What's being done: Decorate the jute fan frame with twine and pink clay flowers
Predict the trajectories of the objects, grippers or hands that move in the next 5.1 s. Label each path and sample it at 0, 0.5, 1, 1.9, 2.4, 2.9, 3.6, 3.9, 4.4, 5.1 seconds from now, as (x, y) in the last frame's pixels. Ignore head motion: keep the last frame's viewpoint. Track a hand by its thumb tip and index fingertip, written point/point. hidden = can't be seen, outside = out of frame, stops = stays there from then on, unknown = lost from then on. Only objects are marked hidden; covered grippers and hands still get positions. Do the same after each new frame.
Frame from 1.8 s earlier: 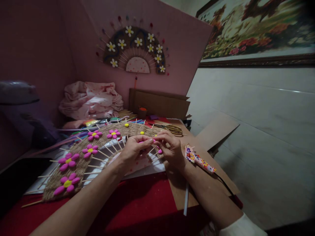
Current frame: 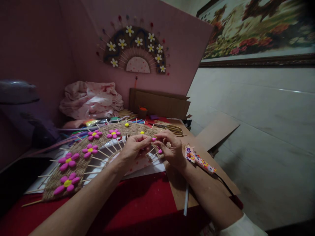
small pink clay petal: (154, 140) (154, 140) (154, 140) (154, 140) (162, 131) (160, 133) stops
left hand: (155, 137)/(152, 144) (155, 138)/(151, 146) (155, 139)/(153, 146) (155, 139)/(152, 145) (152, 142)/(152, 143) (150, 143)/(150, 146) stops
right hand: (155, 142)/(154, 138) (156, 141)/(154, 140) (156, 142)/(153, 140) (155, 142)/(154, 141) (163, 131)/(162, 130) (160, 130)/(160, 131) (158, 134)/(158, 134) (160, 132)/(158, 130) (159, 133)/(159, 132) (159, 130)/(162, 133)

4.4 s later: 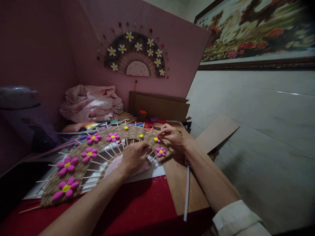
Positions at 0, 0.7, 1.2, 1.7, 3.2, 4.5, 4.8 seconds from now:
right hand: (158, 136)/(159, 136) (158, 133)/(161, 136) (157, 136)/(160, 137) (157, 132)/(160, 138) (155, 131)/(158, 136) (153, 133)/(156, 135) (155, 130)/(157, 136)

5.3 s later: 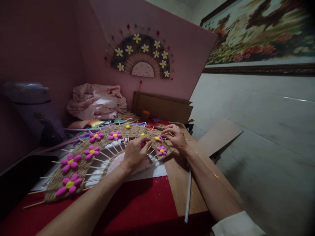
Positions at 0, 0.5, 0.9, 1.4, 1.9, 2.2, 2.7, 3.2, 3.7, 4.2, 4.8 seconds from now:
lump of pink clay: (143, 144) (144, 146) hidden hidden hidden hidden (142, 141) (149, 139) (151, 141) (147, 139) (148, 140)
left hand: (151, 142)/(151, 143) (152, 143)/(152, 145) (151, 144)/(152, 146) (152, 145)/(152, 147) (152, 145)/(153, 147) (152, 145)/(152, 148) (150, 139)/(150, 136) (152, 135)/(151, 132) (153, 138)/(150, 138) (152, 137)/(149, 136) (153, 140)/(152, 140)
right hand: (163, 134)/(162, 134) (159, 137)/(159, 137) (161, 134)/(159, 130) (159, 133)/(159, 131) (159, 133)/(159, 133) (158, 134)/(158, 132) (165, 127)/(166, 125) (152, 144)/(151, 136) (153, 142)/(151, 142) stops

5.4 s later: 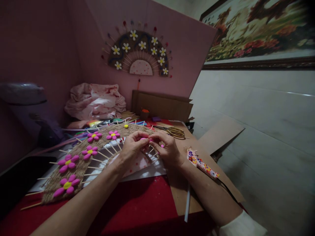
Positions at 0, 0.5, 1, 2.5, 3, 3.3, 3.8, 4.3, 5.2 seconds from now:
lump of pink clay: (148, 140) (146, 138) hidden hidden hidden (143, 149) (142, 150) (141, 147) (139, 142)
small pink clay petal: (151, 140) (157, 136) (163, 131) (155, 137) (154, 139) stops
left hand: (151, 139)/(148, 137) (149, 135)/(148, 135) (150, 136)/(150, 137) (152, 136)/(154, 140) (153, 138)/(151, 145) (153, 136)/(148, 148) (152, 137)/(147, 146) (155, 137)/(150, 144) (145, 135)/(144, 138)
right hand: (151, 142)/(149, 141) (158, 135)/(157, 137) (164, 128)/(163, 127) (155, 139)/(156, 135) (153, 141)/(154, 141) (153, 142)/(153, 141) (153, 141)/(153, 141) (153, 142)/(151, 141) (154, 141)/(154, 141)

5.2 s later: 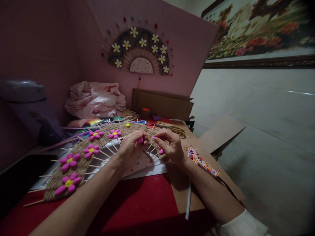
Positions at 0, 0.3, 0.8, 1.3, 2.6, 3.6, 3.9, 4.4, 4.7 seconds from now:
lump of pink clay: (140, 140) (143, 146) stops
left hand: (146, 133)/(144, 137) (152, 141)/(152, 134) (155, 140)/(151, 144) (154, 137)/(151, 144) stops

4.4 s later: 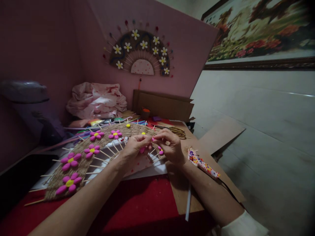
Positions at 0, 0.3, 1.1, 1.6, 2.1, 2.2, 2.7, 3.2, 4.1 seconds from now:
small pink clay petal: (154, 140) (152, 138) (154, 138) (153, 139) (154, 140) (153, 139) (157, 134) stops
left hand: (155, 137)/(151, 146) (154, 136)/(151, 146) (155, 138)/(154, 143) (155, 138)/(150, 145) (155, 139)/(152, 145) (155, 138)/(152, 142) (158, 136)/(157, 135) (156, 127)/(157, 129) (157, 131)/(156, 132)
right hand: (154, 141)/(154, 140) (154, 140)/(154, 139) (155, 141)/(152, 136) (154, 142)/(154, 141) (154, 143)/(154, 141) (155, 140)/(155, 135) (164, 127)/(166, 137) (165, 128)/(162, 136) (162, 132)/(164, 139)

